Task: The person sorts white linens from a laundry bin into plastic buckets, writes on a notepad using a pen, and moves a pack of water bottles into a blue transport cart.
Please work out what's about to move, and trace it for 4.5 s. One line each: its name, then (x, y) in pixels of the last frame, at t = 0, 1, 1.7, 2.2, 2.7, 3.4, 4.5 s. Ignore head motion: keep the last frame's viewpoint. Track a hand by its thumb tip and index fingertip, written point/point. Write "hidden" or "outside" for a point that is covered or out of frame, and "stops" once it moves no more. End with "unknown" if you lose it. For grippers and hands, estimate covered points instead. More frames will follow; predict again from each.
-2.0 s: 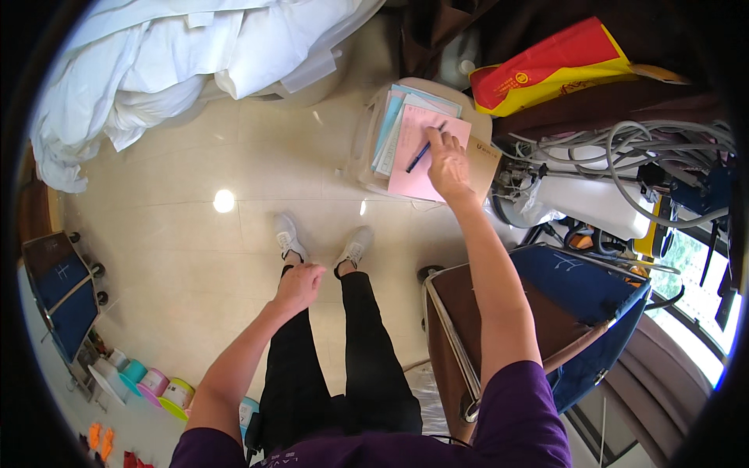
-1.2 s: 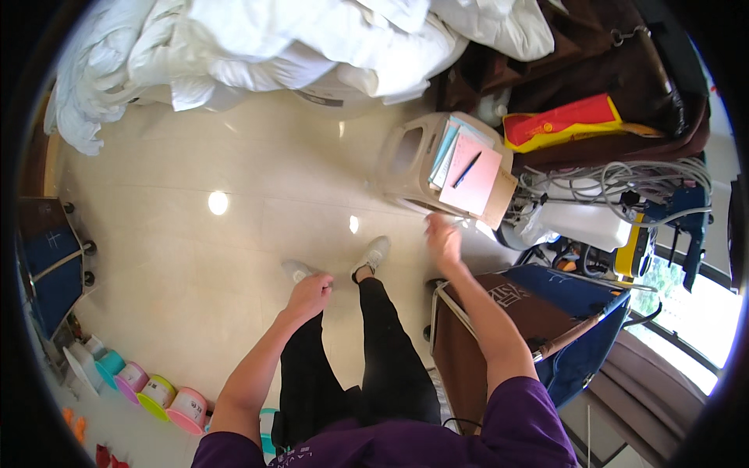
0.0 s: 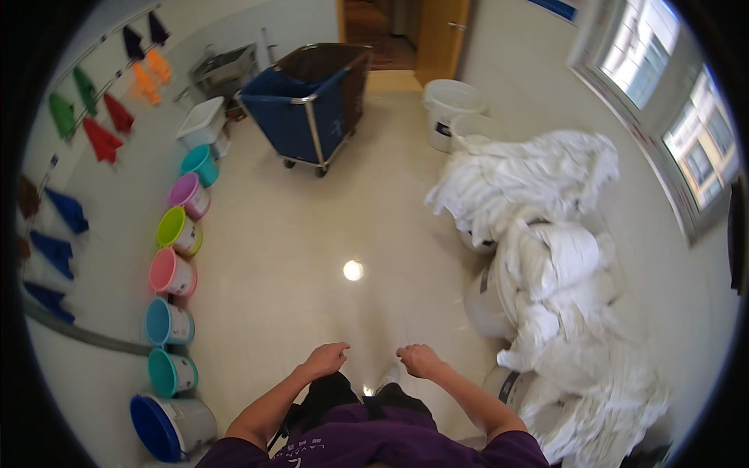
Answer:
left hand: (344, 358)/(348, 348) (260, 246)/(257, 241) (330, 400)/(323, 411) outside outside outside unknown
right hand: (405, 362)/(403, 357) (294, 241)/(292, 242) (252, 345)/(252, 349) (276, 430)/(278, 432) outside outside outside

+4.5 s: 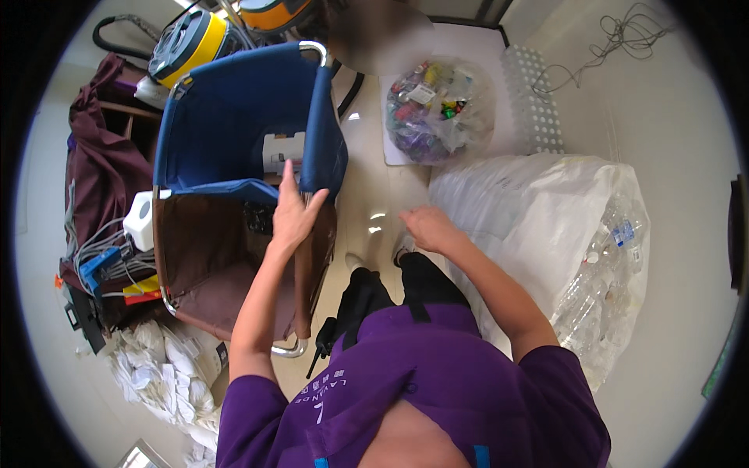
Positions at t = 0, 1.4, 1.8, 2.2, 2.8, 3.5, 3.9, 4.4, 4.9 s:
blue and brown laundry cart: (243, 193) (317, 97) stops
clear plastic bag of cans: (438, 111) (438, 111) (444, 112) (441, 107) (465, 86) (478, 54) (470, 37) (467, 45) (461, 44)
left hand: (315, 194)/(288, 163) (386, 74)/(391, 65) (434, 100)/(437, 77) (453, 78)/(448, 70) (483, 58)/(488, 46) (480, 25)/(483, 23) (472, 5)/(477, 6) (467, 12)/(461, 4) (460, 66)/(456, 60)
right hand: (416, 229)/(410, 221) (451, 138)/(471, 135) (459, 139)/(464, 142) (467, 128)/(467, 127) (499, 75)/(499, 75) (498, 14)/(500, 7) (495, 47)/(495, 42) (511, 92)/(519, 97) (530, 95)/(529, 104)

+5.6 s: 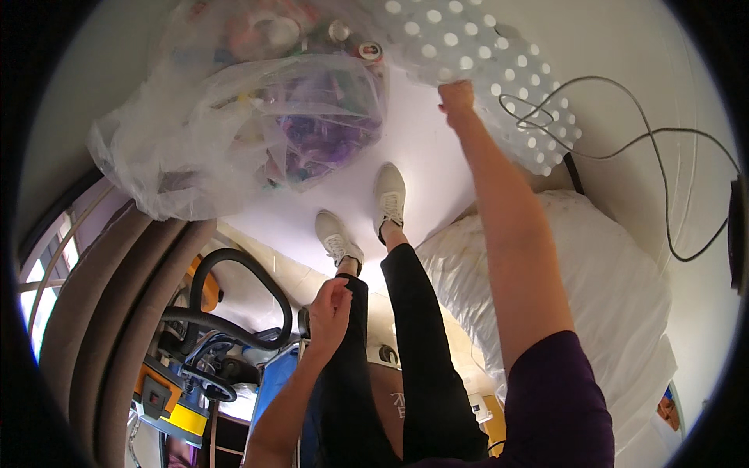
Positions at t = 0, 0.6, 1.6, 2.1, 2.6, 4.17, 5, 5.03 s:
clear plastic bag of cans: (258, 105) (242, 112) (247, 122) (241, 126) stops
shrink-wrapped pack of water bottles: (439, 41) (411, 56) (422, 193) (413, 191) stops
small thin knife: hidden hidden hidden hidden hidden (415, 234) (454, 231) (456, 232)
brown curtain: (111, 316) (111, 316) (111, 316) (86, 389) (117, 396) (137, 388) stops
left hand: (349, 293)/(346, 282) (267, 108)/(267, 90) (300, 178)/(310, 151) (139, 272)/(123, 258) (104, 242)/(100, 237) (414, 253)/(419, 250) (458, 243)/(462, 233) (460, 243)/(465, 234)
right hand: (435, 86)/(442, 86) (400, 103)/(406, 107) (405, 262)/(408, 263) (436, 237)/(432, 224) (373, 247)/(367, 237) (412, 266)/(408, 243) (454, 253)/(454, 244) (454, 254)/(455, 246)

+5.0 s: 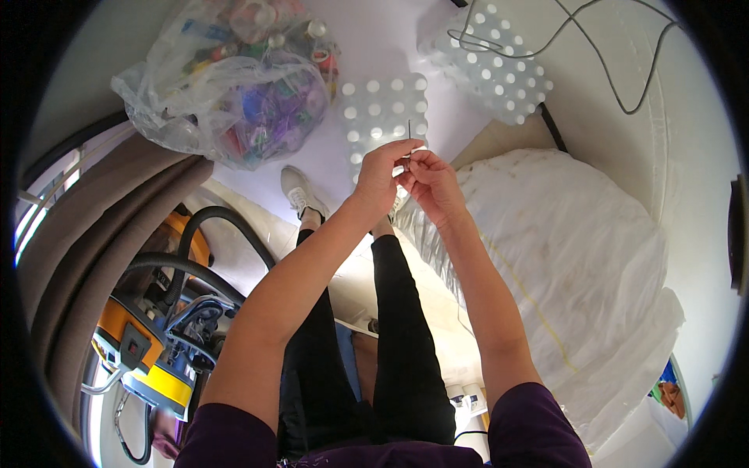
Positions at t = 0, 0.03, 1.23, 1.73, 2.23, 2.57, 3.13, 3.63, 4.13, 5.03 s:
small thin knife: (410, 138) (412, 139) (410, 104) (417, 193) (399, 196) (354, 106) (360, 148) (363, 217) (401, 193) (348, 197)
left hand: (413, 145)/(418, 142) (414, 144)/(421, 141) (340, 208)/(343, 204) (326, 205)/(329, 203) (316, 205)/(320, 203) (310, 173)/(313, 171) (311, 143)/(313, 144) (357, 154)/(362, 147) (389, 161)/(401, 156) (401, 127)/(400, 129)
right hand: (413, 162)/(413, 154) (413, 163)/(413, 155) (405, 123)/(407, 126) (413, 211)/(415, 209) (399, 213)/(403, 210) (357, 126)/(360, 127) (356, 165)/(357, 165) (358, 232)/(360, 230) (388, 202)/(389, 198) (341, 202)/(339, 202)

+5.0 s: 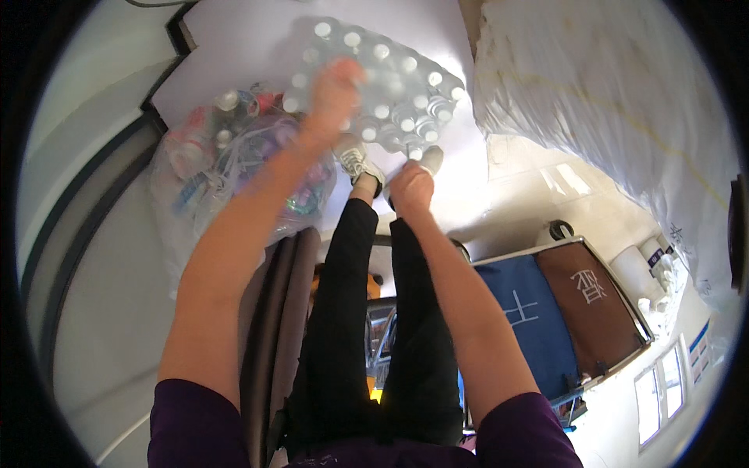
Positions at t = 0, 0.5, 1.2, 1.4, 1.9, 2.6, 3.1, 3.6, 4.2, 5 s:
shrink-wrapped pack of water bottles: (377, 89) (377, 89) (377, 89) (377, 89) (377, 89) (377, 89) (377, 89) (369, 88) (393, 146) (464, 437)
small thin knife: (407, 160) (367, 141) (247, 328) (231, 329) hidden hidden hidden hidden hidden hidden
brown curtain: (275, 322) (275, 322) (275, 322) (275, 322) (213, 438) (276, 446) (263, 328) (263, 328) (263, 328) hidden
left hand: (353, 77)/(355, 78) (320, 168)/(329, 164) (248, 323)/(252, 322) (228, 329)/(229, 326) (235, 314)/(231, 312) (229, 338)/(233, 334) (298, 171)/(292, 159) (308, 37)/(303, 53) (314, 91)/(311, 106) outside
right hand: (405, 172)/(404, 171) (361, 156)/(362, 158) (365, 178)/(360, 160) (394, 136)/(388, 119) (349, 155)/(340, 145) (410, 151)/(403, 145) (464, 170)/(460, 167) (461, 104)/(443, 111) (479, 179)/(470, 187) (501, 419)/(490, 418)

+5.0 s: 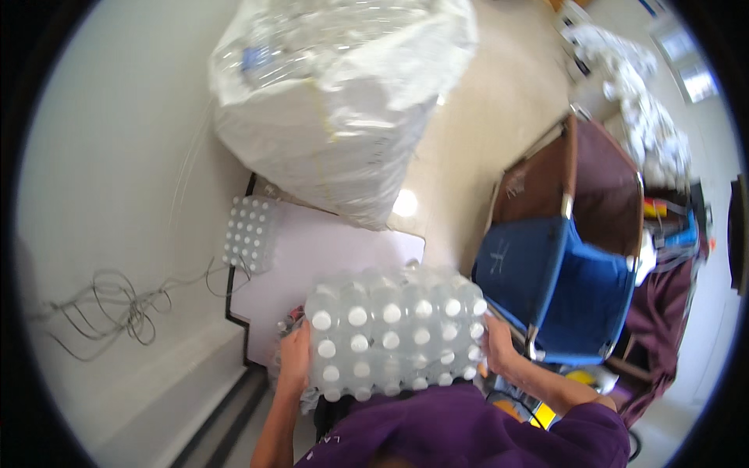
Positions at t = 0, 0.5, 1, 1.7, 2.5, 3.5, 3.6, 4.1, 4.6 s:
shrink-wrapped pack of water bottles: (396, 333) (480, 259) (541, 113) (545, 42) outside outside outside outside outside
left hand: (304, 322)/(317, 337) (395, 181)/(390, 208) (494, 42)/(485, 61) (496, 1)/(496, 6) outside outside outside outside outside
right hand: (484, 315)/(474, 322) (549, 281)/(537, 288) (597, 181)/(587, 182) (591, 79)/(585, 81) (560, 14)/(555, 14) outside outside outside outside

